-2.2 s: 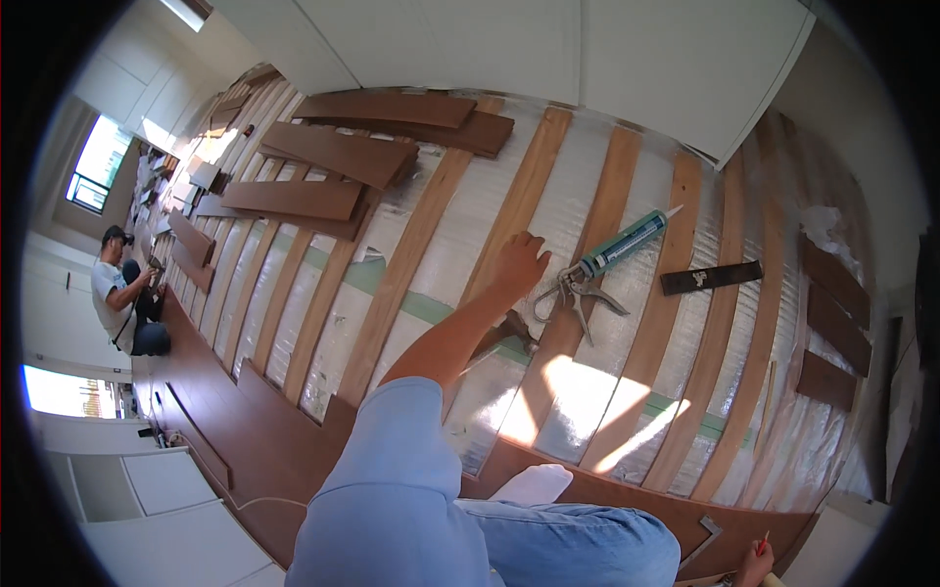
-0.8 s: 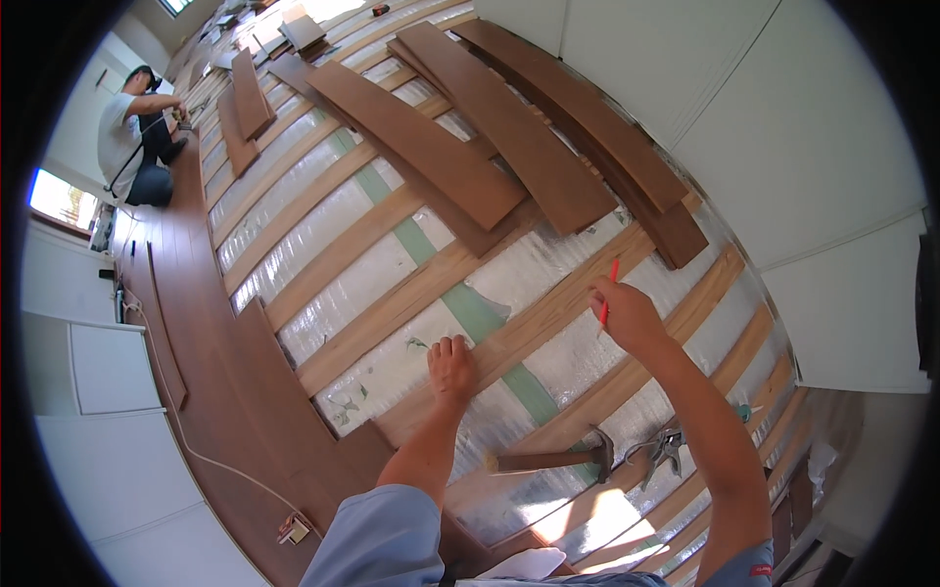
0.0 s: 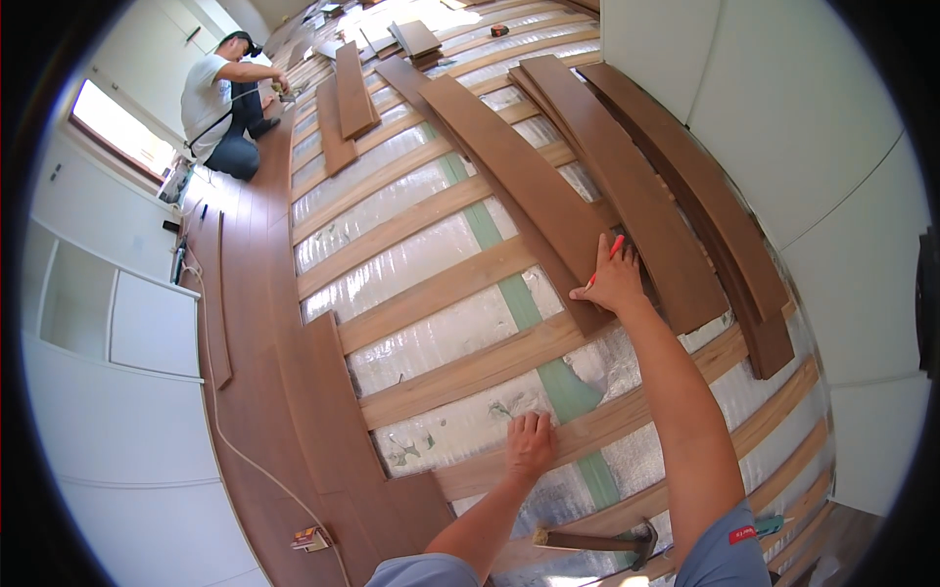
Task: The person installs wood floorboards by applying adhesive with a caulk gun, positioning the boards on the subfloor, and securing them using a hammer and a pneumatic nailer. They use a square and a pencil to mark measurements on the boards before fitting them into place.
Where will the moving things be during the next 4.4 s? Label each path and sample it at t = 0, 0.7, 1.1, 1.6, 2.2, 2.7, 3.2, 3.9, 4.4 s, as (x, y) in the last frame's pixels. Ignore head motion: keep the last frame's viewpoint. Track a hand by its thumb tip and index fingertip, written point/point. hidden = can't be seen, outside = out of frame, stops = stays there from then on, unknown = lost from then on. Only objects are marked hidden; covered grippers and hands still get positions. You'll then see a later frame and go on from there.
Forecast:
red pencil: (607, 260) (580, 262) (547, 344) (557, 348) (592, 288) (622, 346) outside outside outside
brown wood floorboard: (526, 170) (509, 171) (472, 257) (475, 278) stops
long brown wood floorboard: (521, 217) (521, 217) (521, 217) (521, 217) (519, 194) (540, 234) (678, 544) outside outside
left hand: (549, 428)/(548, 417) (548, 431)/(548, 419) (547, 429)/(545, 415) (539, 431)/(536, 429) (544, 431)/(541, 428) (539, 428)/(538, 425) (540, 412)/(538, 409) (623, 561)/(641, 544) (587, 572)/(604, 556)
right hand: (577, 295)/(605, 234) (545, 286)/(586, 239) (513, 362)/(545, 316) (523, 362)/(551, 323) (560, 312)/(598, 259) (588, 355)/(599, 323) outside outside outside

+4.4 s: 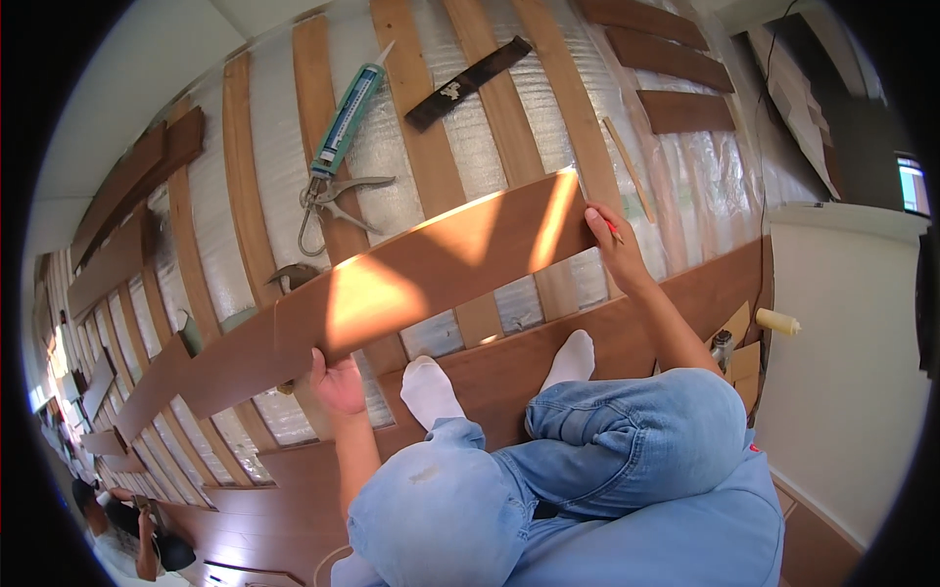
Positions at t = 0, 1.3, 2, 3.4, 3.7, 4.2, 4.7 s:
red pencil: (613, 229) (571, 251) hidden (522, 261) (515, 264) (501, 269) (580, 236)
long brown wood floorboard: (389, 288) (430, 301) (419, 293) (320, 408) (308, 366) (356, 325) (405, 301)
left hand: (311, 352)/(305, 329) (329, 380)/(330, 358) (373, 360)/(372, 334) (328, 427)/(321, 412) (307, 397)/(301, 380) (282, 385)/(287, 364) (321, 397)/(318, 371)
right hand: (591, 210)/(579, 204) (560, 236)/(556, 232) (621, 209)/(609, 204) (512, 267)/(508, 255) (509, 251)/(501, 237) (492, 270)/(480, 255) (564, 222)/(547, 222)

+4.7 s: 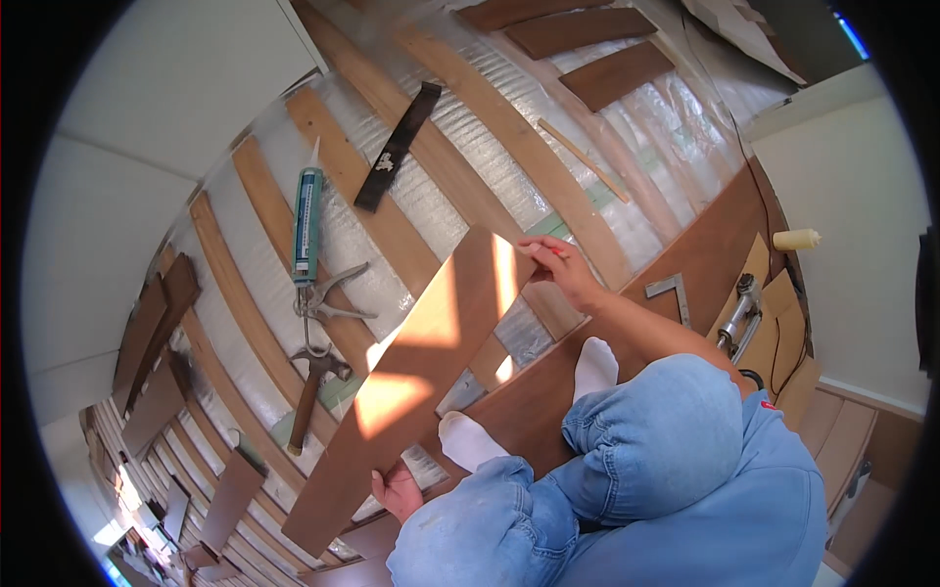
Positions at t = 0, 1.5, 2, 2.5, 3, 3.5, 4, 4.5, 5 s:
red pencil: (555, 251) (740, 76) (595, 141) (661, 186) (736, 208) stops
long brown wood floorboard: (411, 374) outside (640, 194) (649, 214) (647, 207) (661, 203) (662, 199) (664, 195) (665, 190)
left hand: (374, 475)/(365, 453) (522, 254)/(506, 237) (458, 168)/(467, 96) (587, 235)/(563, 249) (606, 218)/(582, 231) (622, 208)/(601, 223) (630, 203)/(606, 215) (625, 199)/(604, 204) (637, 218)/(637, 179)
right hand: (534, 245)/(520, 250) (764, 34)/(715, 36) (598, 127)/(596, 146) (647, 185)/(655, 178) (733, 206)/(740, 201) (727, 202)/(748, 194) (735, 201)/(748, 198) stops

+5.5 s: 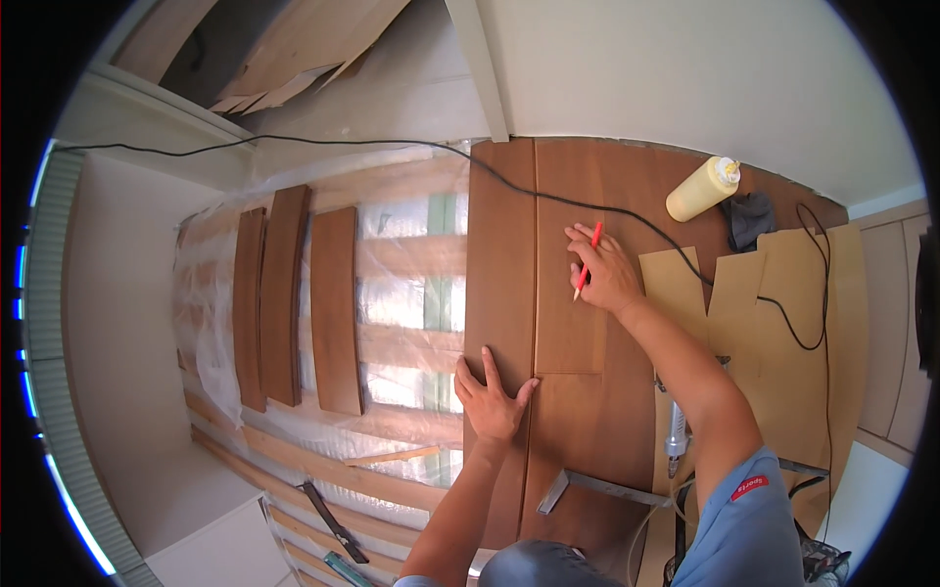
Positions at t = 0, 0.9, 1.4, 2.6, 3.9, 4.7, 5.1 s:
long brown wood floorboard: (499, 338) (519, 334) (510, 340) stops
left hand: (531, 384)/(482, 350) (536, 388)/(495, 357) (485, 182)/(480, 160) (478, 162)/(474, 144) (477, 160)/(471, 144) (481, 196)/(476, 175) (509, 418)/(508, 392)

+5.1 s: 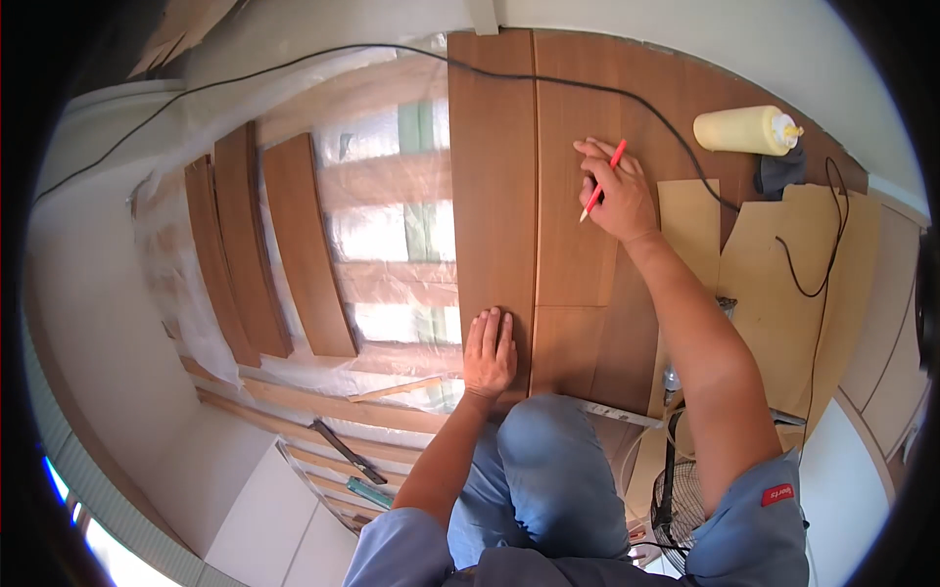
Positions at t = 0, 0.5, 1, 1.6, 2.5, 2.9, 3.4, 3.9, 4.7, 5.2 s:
red pencil: (602, 181) (597, 165) (582, 361) (610, 394) (512, 445) (515, 450) (554, 436) (553, 447) (535, 456) (533, 461)
metal try square: (605, 411) (605, 411) (605, 411) (567, 404) (480, 467) (486, 464) (494, 473) (494, 465) stops
left hand: (509, 342)/(507, 316) (503, 332)/(504, 309) (513, 328)/(508, 312) (487, 436)/(472, 418) (462, 439)/(460, 422) (469, 435)/(456, 421) (475, 446)/(462, 436) (475, 440)/(462, 427) (484, 444)/(461, 431) (489, 444)/(461, 430)
right hand: (592, 176)/(589, 167) (588, 158)/(585, 145) (556, 357)/(565, 340) (587, 393)/(600, 380) (499, 449)/(494, 442) (504, 453)/(498, 448) (537, 436)/(535, 428) (536, 448)/(535, 438) (542, 463)/(547, 456) (548, 466)/(535, 460)

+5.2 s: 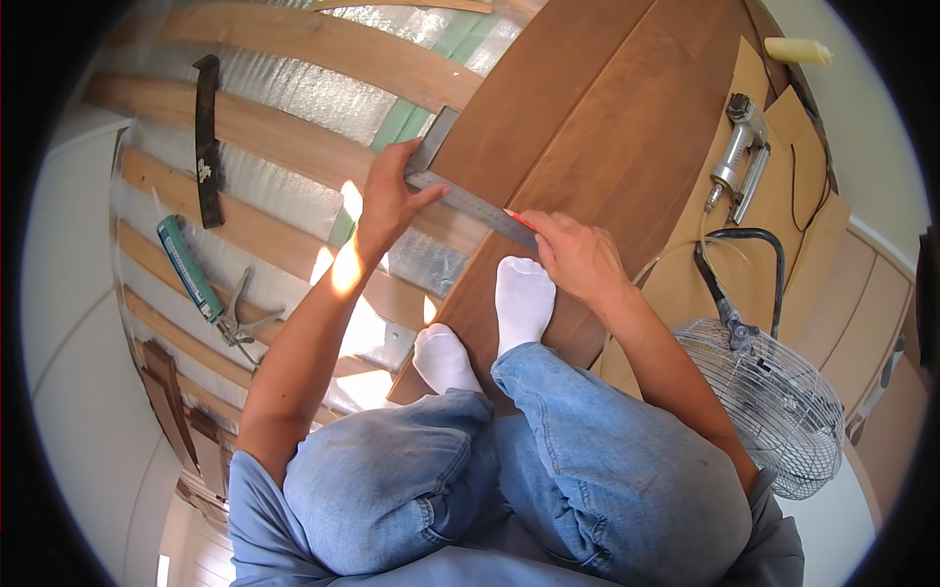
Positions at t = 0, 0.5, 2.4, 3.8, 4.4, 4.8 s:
red pencil: (521, 220) (446, 175) (654, 4) (686, 58) (678, 51) outside
metal try square: (454, 194) (429, 167) outside outside outside outside
left hand: (443, 187)/(417, 140) (446, 189)/(418, 141) outside (549, 5)/outside stops
right hand: (542, 238)/(528, 217) (476, 193)/(458, 180) (639, 34)/(647, 25) (679, 54)/(687, 48) (673, 46)/(675, 44) outside

